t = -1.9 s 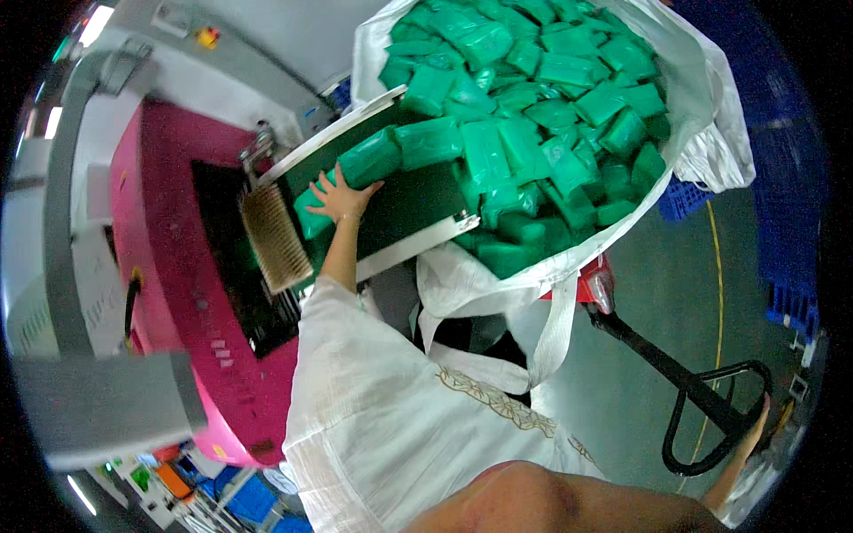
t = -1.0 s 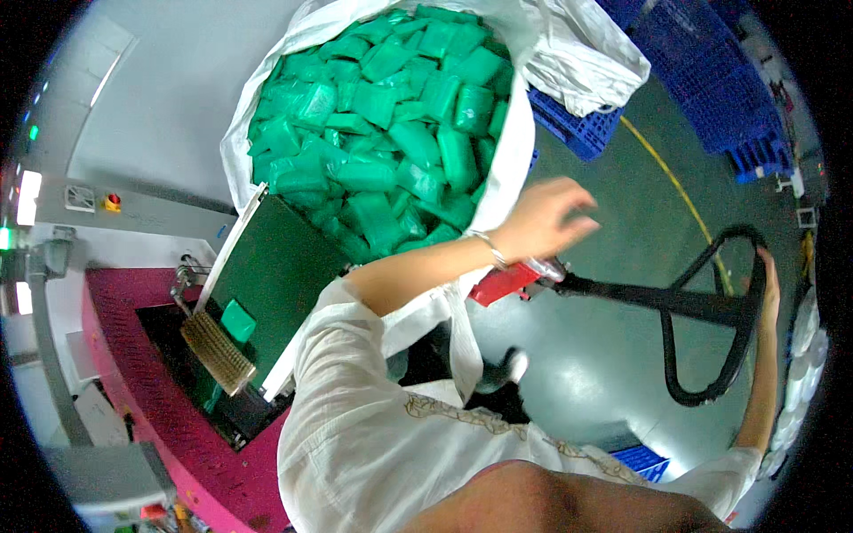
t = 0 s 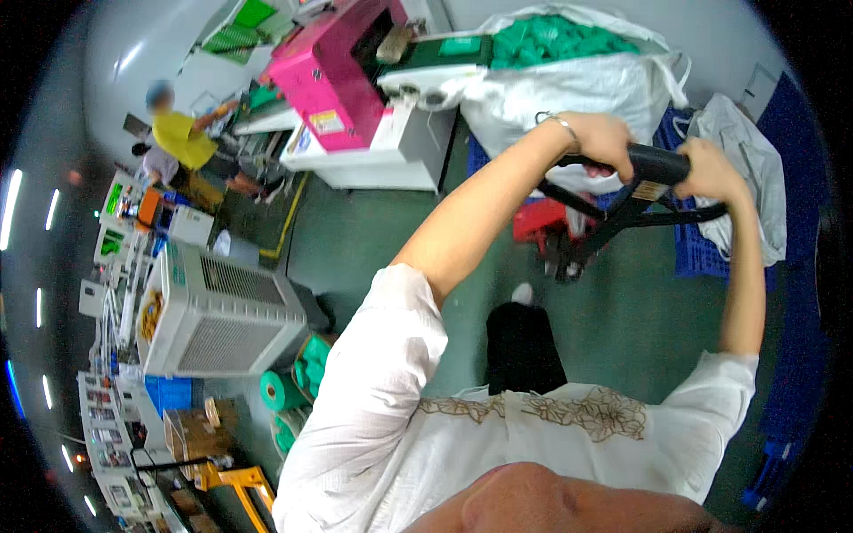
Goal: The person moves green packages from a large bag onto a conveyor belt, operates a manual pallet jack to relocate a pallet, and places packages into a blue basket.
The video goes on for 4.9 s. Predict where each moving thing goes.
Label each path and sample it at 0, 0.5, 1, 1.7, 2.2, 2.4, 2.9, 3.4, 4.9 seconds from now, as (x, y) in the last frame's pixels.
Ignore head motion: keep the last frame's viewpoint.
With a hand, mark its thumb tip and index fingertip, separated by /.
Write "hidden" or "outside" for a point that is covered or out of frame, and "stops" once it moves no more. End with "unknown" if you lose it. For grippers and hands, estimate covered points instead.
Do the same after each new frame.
red manual pallet jack: (586, 247) (581, 357) (586, 357) (592, 356) (594, 356) (597, 362) (601, 363) (598, 364) (602, 375)
left hand: (627, 184)/(619, 176) (538, 456)/(546, 441) (527, 464)/(534, 448) (537, 490)/(541, 478) (531, 483)/(531, 470) (543, 465)/(544, 450) (546, 472)/(543, 464) (545, 483)/(546, 476) (544, 496)/(548, 476)
right hand: (684, 191)/(686, 167) (593, 457)/(601, 446) (579, 469)/(587, 453) (589, 492)/(594, 475) (587, 487)/(591, 473) (613, 454)/(618, 436) (602, 475)/(610, 464) (595, 485)/(601, 474) (600, 479)/(603, 465)

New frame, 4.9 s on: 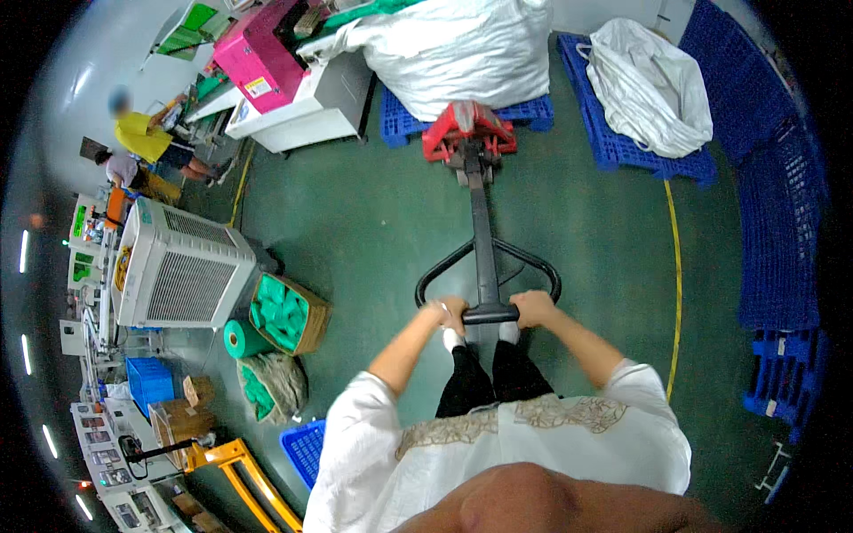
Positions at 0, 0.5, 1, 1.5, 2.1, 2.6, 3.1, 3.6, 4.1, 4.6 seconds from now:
red manual pallet jack: (477, 193) (477, 197) (482, 221) (503, 275) (499, 366) (490, 444) (481, 488) (497, 471) (468, 452) (444, 471)
white bulk bag of green packages: (457, 51) (457, 51) (457, 51) (497, 122) (495, 304) (488, 439) (462, 520) (408, 484) (354, 438) (474, 197)
blue plastic pallet: (467, 113) (467, 113) (467, 113) (497, 215) (486, 357) (478, 460) (461, 518) (376, 493) (355, 469) (389, 300)
left hand: (460, 334)/(462, 315) (455, 327)/(455, 314) (469, 350)/(471, 333) (486, 361)/(487, 348) (478, 436)/(479, 424) (463, 479)/(460, 463) (457, 513)/(443, 510) (478, 532)/(472, 526) outside (334, 469)/(337, 467)
right hand: (522, 315)/(521, 300) (521, 311)/(520, 302) (537, 330)/(536, 316) (549, 352)/(548, 340) (538, 432)/(541, 420) (536, 482)/(541, 461) (543, 513)/(549, 530) (573, 524)/outside outside outside

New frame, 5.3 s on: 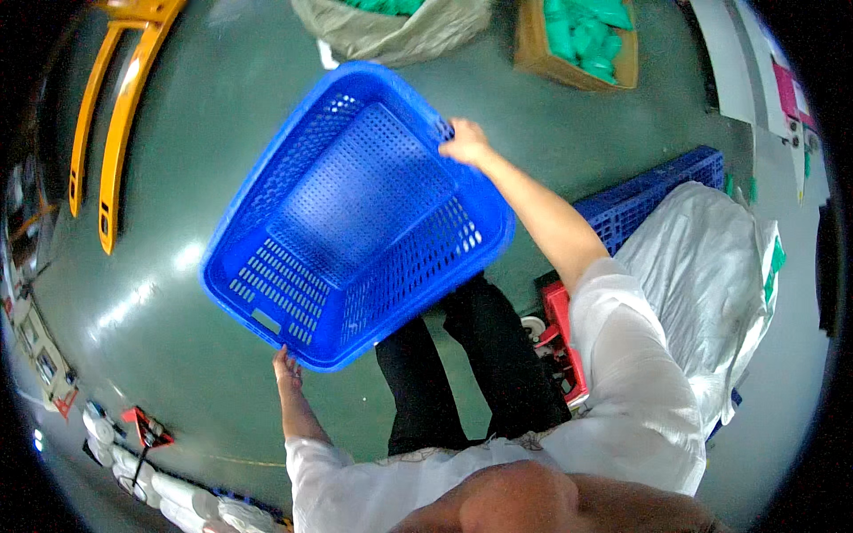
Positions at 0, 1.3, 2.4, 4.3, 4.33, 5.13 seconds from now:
blue plastic basket: (357, 216) (816, 257) (755, 193) (738, 177) stops
left hand: (287, 337)/(291, 332) outside (748, 59)/(745, 56) (768, 225)/(766, 222) (766, 229)/(765, 226) (758, 204)/(755, 202)

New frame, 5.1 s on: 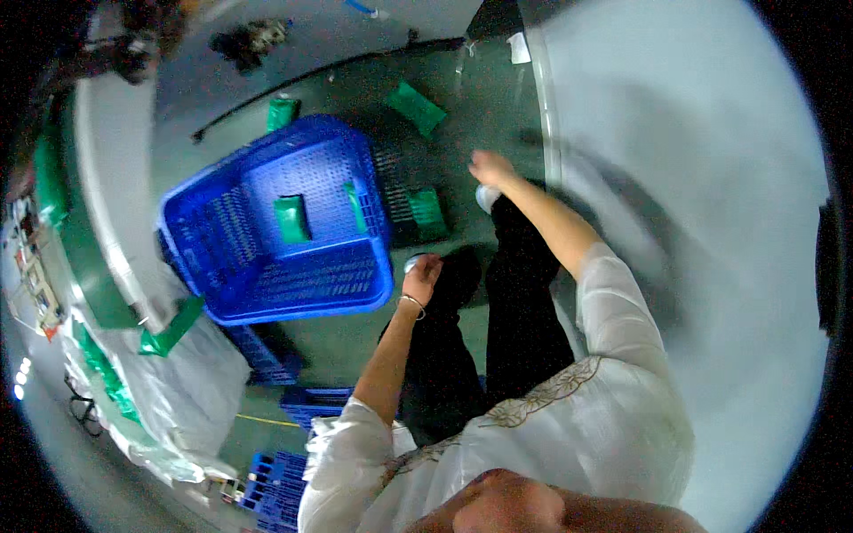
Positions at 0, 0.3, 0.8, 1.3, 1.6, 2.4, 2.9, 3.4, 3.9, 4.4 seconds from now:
green package: (426, 211) (426, 211) (423, 202) (423, 200) (424, 199) (446, 191) (415, 312) (179, 514) hidden hidden
green package: (416, 108) (416, 108) (416, 108) (416, 108) (416, 108) (423, 117) (480, 169) (162, 512) hidden hidden
green package: (281, 113) (281, 113) (281, 113) (294, 109) (301, 107) (376, 141) (410, 243) outside hidden hidden
left hand: (439, 268)/(436, 260) (435, 235)/(412, 230) (412, 211)/(408, 209) (417, 215)/(410, 210) (413, 215)/(409, 206) (441, 205)/(433, 199) (395, 319)/(398, 303) (199, 522)/(191, 505) (303, 433)/(308, 429) (251, 398)/(252, 397)
right hand: (462, 167)/(471, 163) (355, 115)/(354, 99) (298, 129)/(293, 125) (342, 149)/(335, 146) (327, 90)/(324, 91) (402, 97)/(401, 91) (445, 161)/(437, 150) (142, 503)/(133, 498) (206, 365)/(208, 353) (229, 301)/(230, 278)

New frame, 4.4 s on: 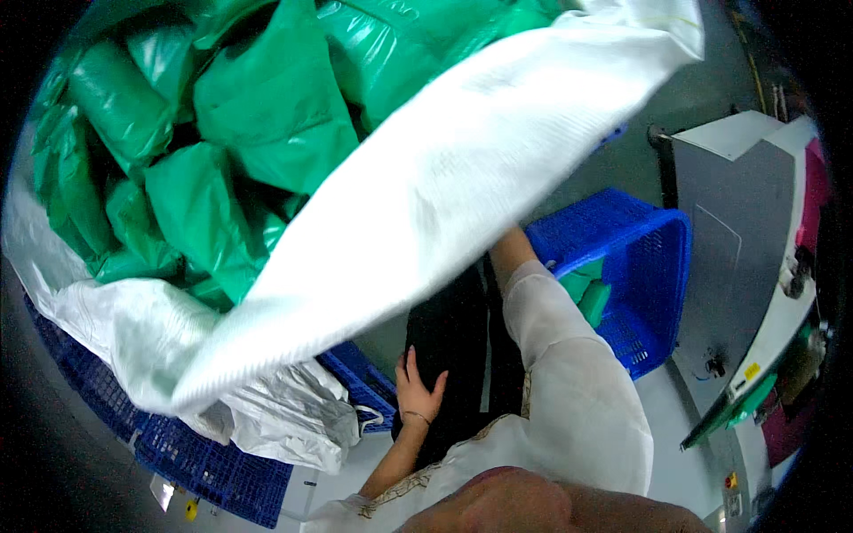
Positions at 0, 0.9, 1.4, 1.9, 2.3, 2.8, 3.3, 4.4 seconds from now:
white bulk bag of green packages: (307, 187) outside hidden hidden hidden hidden hidden hidden
left hand: (449, 376)/(413, 351) (266, 214)/(343, 210) (340, 405)/(377, 433) (266, 359)/(288, 417) outside unknown
right hand: (469, 178)/(505, 180) outside unknown

